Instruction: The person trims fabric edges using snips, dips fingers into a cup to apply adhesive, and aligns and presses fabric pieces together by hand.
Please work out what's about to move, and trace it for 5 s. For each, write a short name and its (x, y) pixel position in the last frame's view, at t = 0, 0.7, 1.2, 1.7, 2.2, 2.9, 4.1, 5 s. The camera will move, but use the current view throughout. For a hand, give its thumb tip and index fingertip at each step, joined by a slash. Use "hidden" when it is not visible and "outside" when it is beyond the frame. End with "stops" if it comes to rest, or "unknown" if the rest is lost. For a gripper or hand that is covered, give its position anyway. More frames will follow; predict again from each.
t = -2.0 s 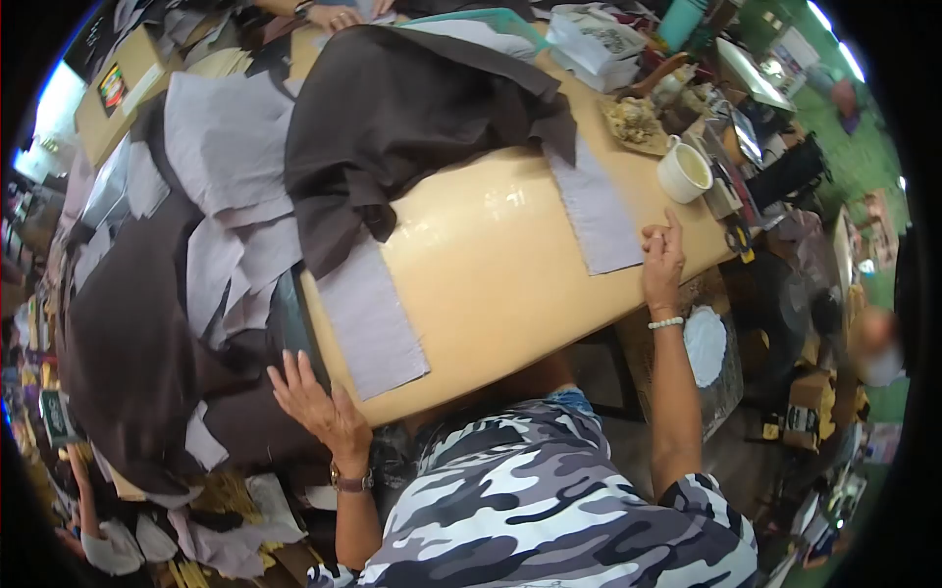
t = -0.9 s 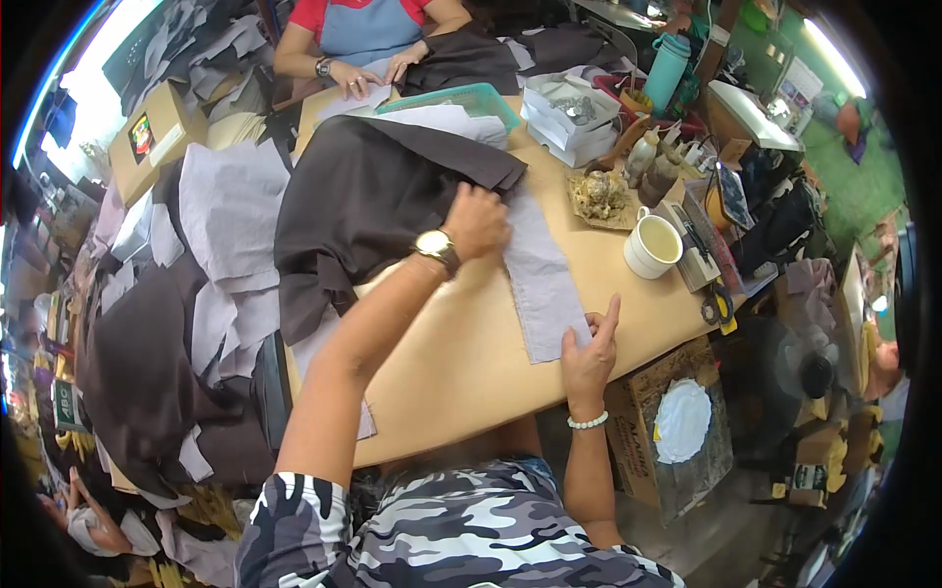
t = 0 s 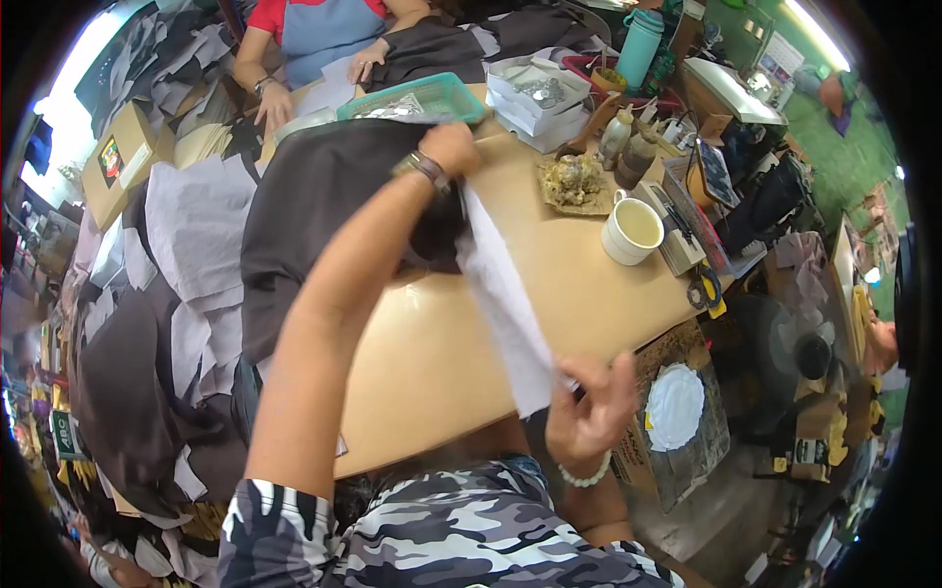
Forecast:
dark brown fabric piece with lavender lining and straps: (353, 198) (354, 135) (323, 188) (317, 198) (325, 191) (347, 188) (372, 183) (372, 183)
left hand: (473, 151)/(462, 147) (223, 25)/(232, 3) (295, 269)/(285, 248) (326, 343)/(292, 317) (324, 321)/(328, 305) (312, 303)/(296, 282) (324, 315)/(315, 295) (354, 328)/(332, 285)
right hand: (555, 366)/(611, 327) (386, 260)/(361, 226) (335, 434)/(297, 406) (373, 326)/(393, 273) (334, 279)/(380, 232) (386, 412)/(399, 349) (616, 240)/(648, 221) (381, 299)/(347, 291)

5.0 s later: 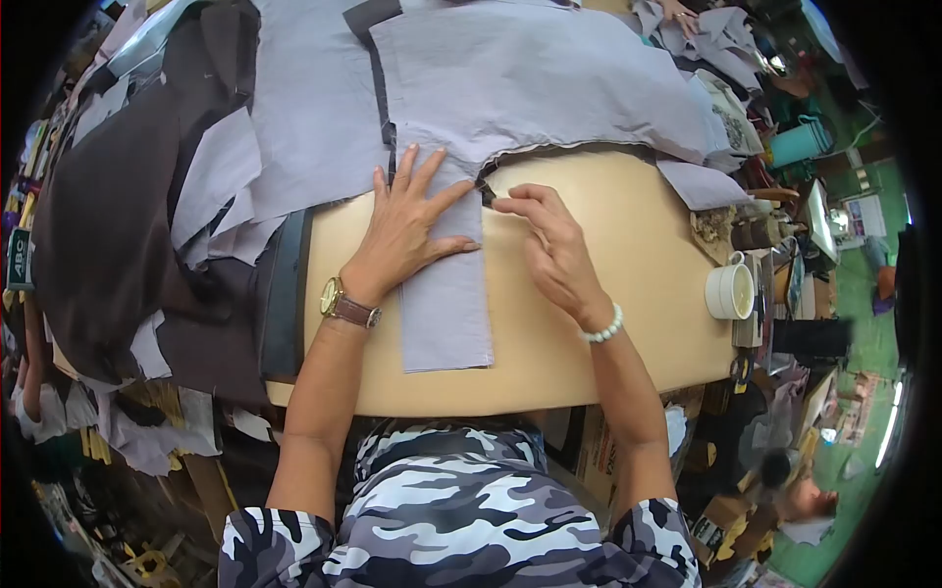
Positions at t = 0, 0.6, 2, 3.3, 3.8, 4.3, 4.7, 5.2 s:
dark brown fabric piece with lavender lining and straps: (523, 81) (523, 81) (523, 81) (535, 90) (525, 92) (533, 90) (538, 91) (545, 85)
left hand: (469, 246)/(467, 183) (469, 246)/(462, 171) (459, 268)/(457, 171) (414, 219)/(426, 172) (398, 200)/(427, 162) (396, 201)/(423, 161) (396, 200)/(424, 161) (424, 187)/(445, 141)
right hand: (534, 235)/(502, 205) (507, 220)/(477, 191) (508, 307)/(484, 291) (730, 332)/(728, 308) (490, 233)/(461, 215) (457, 284)/(429, 262) (431, 356)/(399, 335) (608, 301)/(616, 264)

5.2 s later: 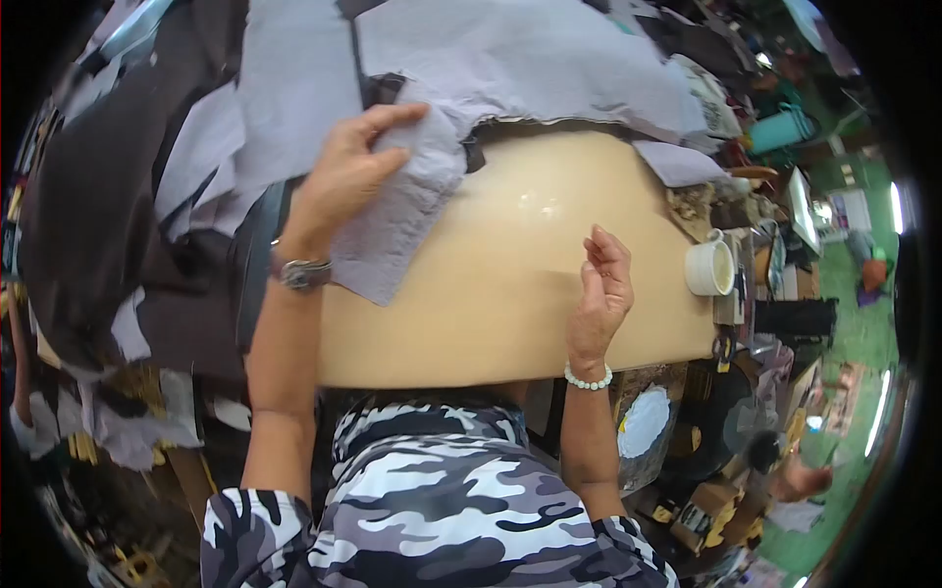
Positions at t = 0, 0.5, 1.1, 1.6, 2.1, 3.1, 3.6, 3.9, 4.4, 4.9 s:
dark brown fabric piece with lavender lining and straps: (523, 66) (513, 60) (490, 52) (581, 8) (500, 53) (532, 54) (519, 55) (503, 56) (493, 50) (495, 46)
left hand: (400, 151)/(422, 109) (243, 134)/(247, 89) (612, 161)/(622, 182) outside (574, 147)/(556, 148) (575, 148)/(576, 131) (565, 154)/(559, 129) (556, 146)/(558, 134) (560, 154)/(556, 136) (559, 154)/(557, 137)
right hand: (585, 268)/(591, 230) (663, 203)/(704, 160) (703, 206)/(732, 151) (635, 153)/(685, 133) (584, 291)/(634, 264) (706, 279)/(740, 273) (728, 284)/(741, 283) (715, 294)/(719, 275) (585, 204)/(568, 178) (578, 202)/(560, 176)

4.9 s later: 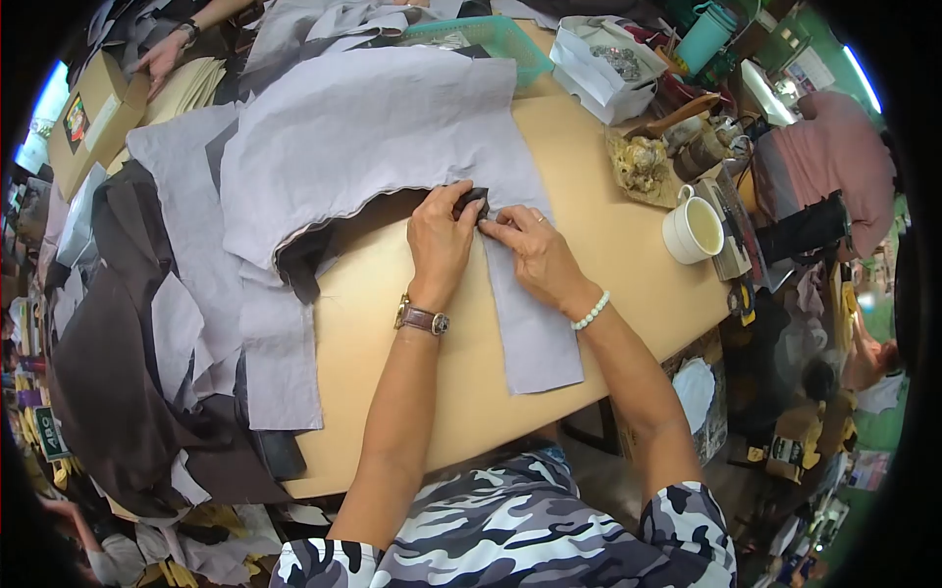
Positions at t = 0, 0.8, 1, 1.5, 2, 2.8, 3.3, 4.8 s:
left hand: (476, 203)/(467, 185) (475, 202)/(464, 183) (478, 201)/(466, 184) (476, 201)/(467, 181) (477, 201)/(466, 182) (477, 202)/(465, 183) (479, 202)/(465, 183) (387, 182)/(370, 208)
right hand: (516, 241)/(486, 224) (558, 322)/(535, 308) (711, 254)/(702, 219) (730, 258)/(724, 233) (731, 263)/(724, 243) (520, 244)/(490, 238) (539, 322)/(511, 311) (560, 400)/(545, 372)

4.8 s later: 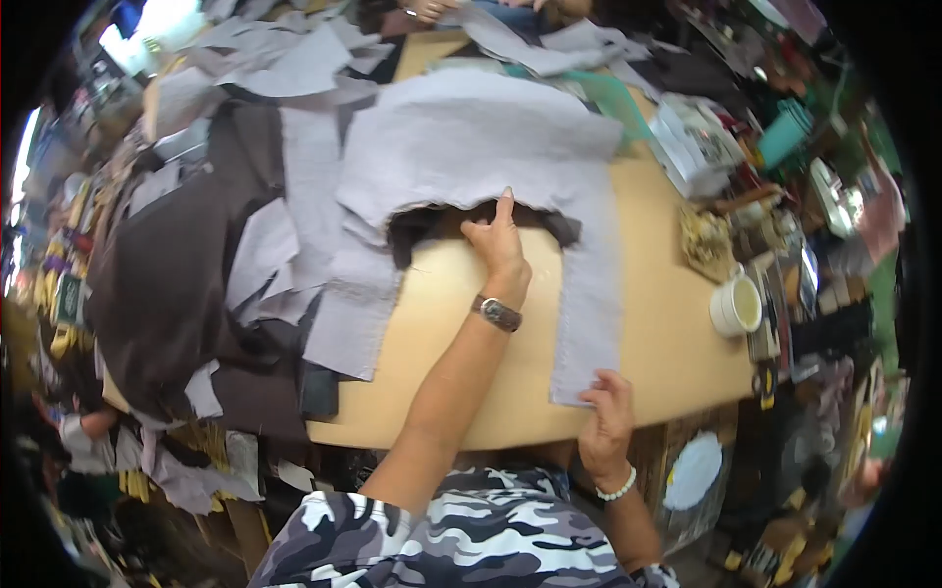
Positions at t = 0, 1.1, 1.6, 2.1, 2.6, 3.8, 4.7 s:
dark brown fabric piece with lavender lining and straps: (478, 147) (341, 135) (368, 186) stops
dark brown fabric piece with lavender lining and straps: (162, 301) (162, 301) (170, 282) (160, 315) (102, 316) (471, 187) (497, 164)
left hand: (497, 193)/(473, 211) (240, 105)/(218, 99) (114, 261)/(109, 257) (69, 351)/(76, 330) unknown
right hand: (592, 415)/(587, 385) (610, 389)/(636, 359) (614, 385)/(637, 358) (550, 379)/(579, 341) (267, 260)/(234, 205) unknown

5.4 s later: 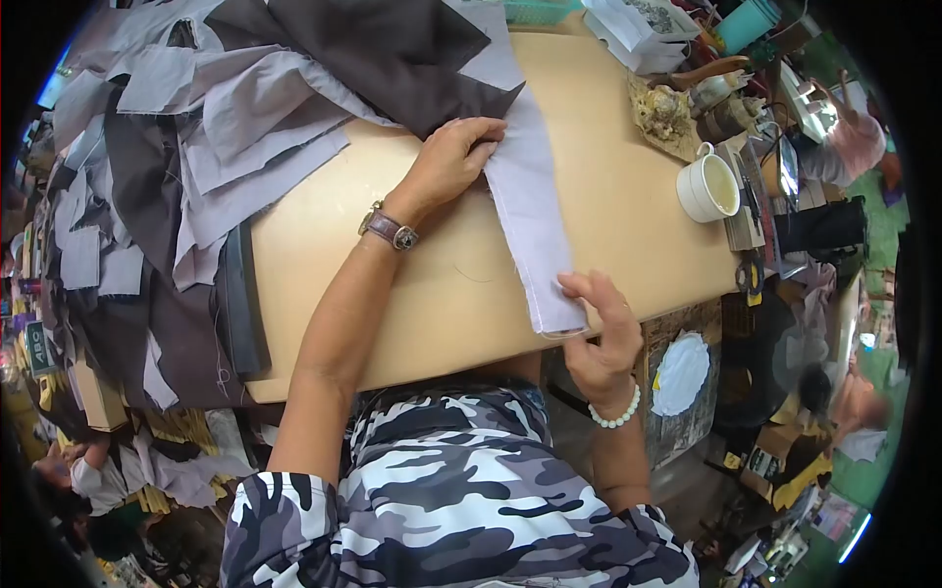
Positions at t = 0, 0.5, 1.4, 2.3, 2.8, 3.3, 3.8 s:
left hand: (493, 145)/(500, 127) (482, 156)/(477, 140) (493, 200)/(482, 139) (475, 186)/(468, 135) (454, 151)/(470, 134) stops
right hand: (575, 321)/(577, 274) (521, 349)/(520, 313) (733, 219)/(746, 198) (514, 192)/(486, 159) (511, 188)/(484, 163) (514, 230)/(490, 206) (540, 302)/(520, 271)

